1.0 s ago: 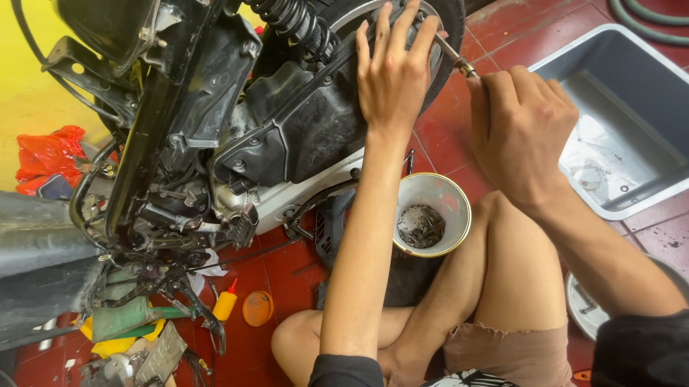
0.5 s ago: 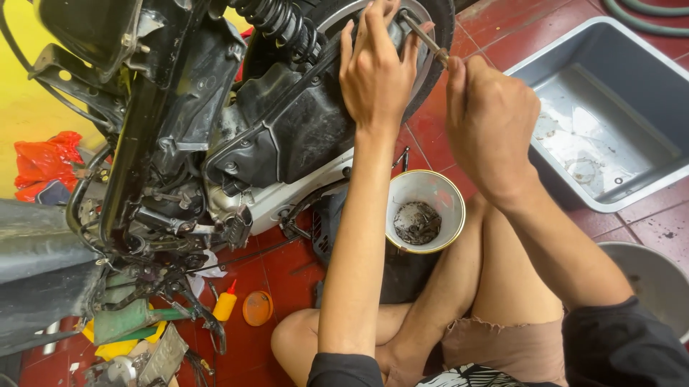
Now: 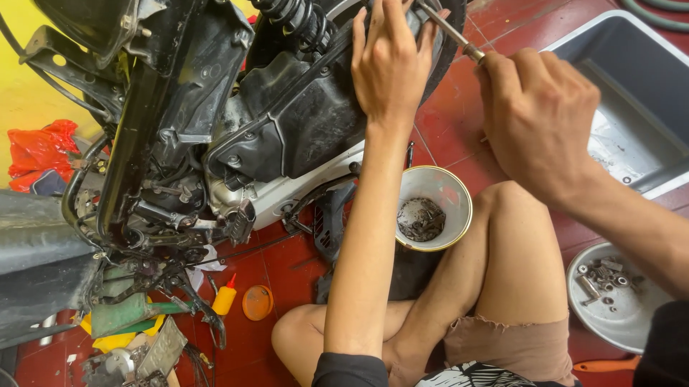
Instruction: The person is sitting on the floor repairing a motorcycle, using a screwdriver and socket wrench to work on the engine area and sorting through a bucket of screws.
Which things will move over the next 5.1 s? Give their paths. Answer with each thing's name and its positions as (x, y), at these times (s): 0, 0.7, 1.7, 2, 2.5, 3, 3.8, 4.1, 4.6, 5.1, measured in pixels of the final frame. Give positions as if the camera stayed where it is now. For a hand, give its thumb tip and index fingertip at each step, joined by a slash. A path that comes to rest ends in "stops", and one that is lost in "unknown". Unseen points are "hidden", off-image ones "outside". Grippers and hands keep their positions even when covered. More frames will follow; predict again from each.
metal socket wrench with screwdriver bit: (474, 53) (481, 43) (464, 43) (482, 27) (481, 49) (474, 44) (471, 45) (461, 48) (489, 32) (472, 45)
left hand: (444, 14)/outside (438, 17)/(406, 2) (433, 24)/(411, 46) (436, 18)/(427, 17) (430, 19)/outside (436, 16)/(412, 17) (437, 12)/outside (432, 18)/(405, 2) (434, 15)/(412, 34) (431, 18)/(405, 1)
right hand: (481, 61)/(495, 69) (505, 42)/(511, 72) (479, 43)/(502, 84) (504, 30)/(525, 62) (504, 50)/(511, 77) (501, 52)/(509, 77) (500, 63)/(494, 75) (505, 57)/(493, 96) (517, 28)/(518, 49) (513, 62)/(497, 69)

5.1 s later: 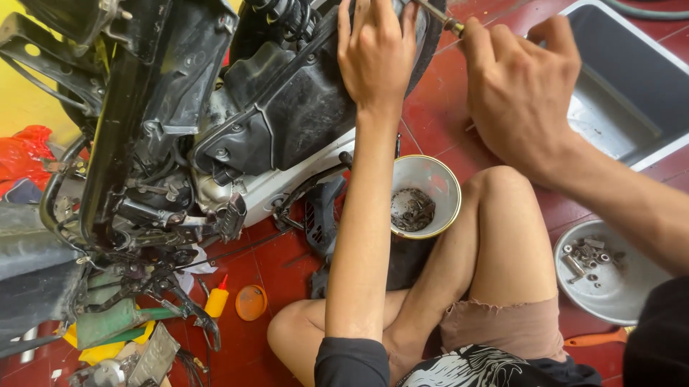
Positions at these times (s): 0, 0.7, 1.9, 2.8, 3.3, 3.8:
metal socket wrench with screwdriver bit: (454, 27) (464, 13) (452, 25) (444, 23) (473, 7) (448, 9)
left hand: (412, 4)/outside outside outside (415, 2)/outside outside (428, 43)/outside
right hand: (494, 43)/(479, 51) (486, 10)/(489, 33) (471, 19)/(485, 53) (467, 27)/(482, 60) (492, 13)/(502, 42) (458, 24)/(470, 24)

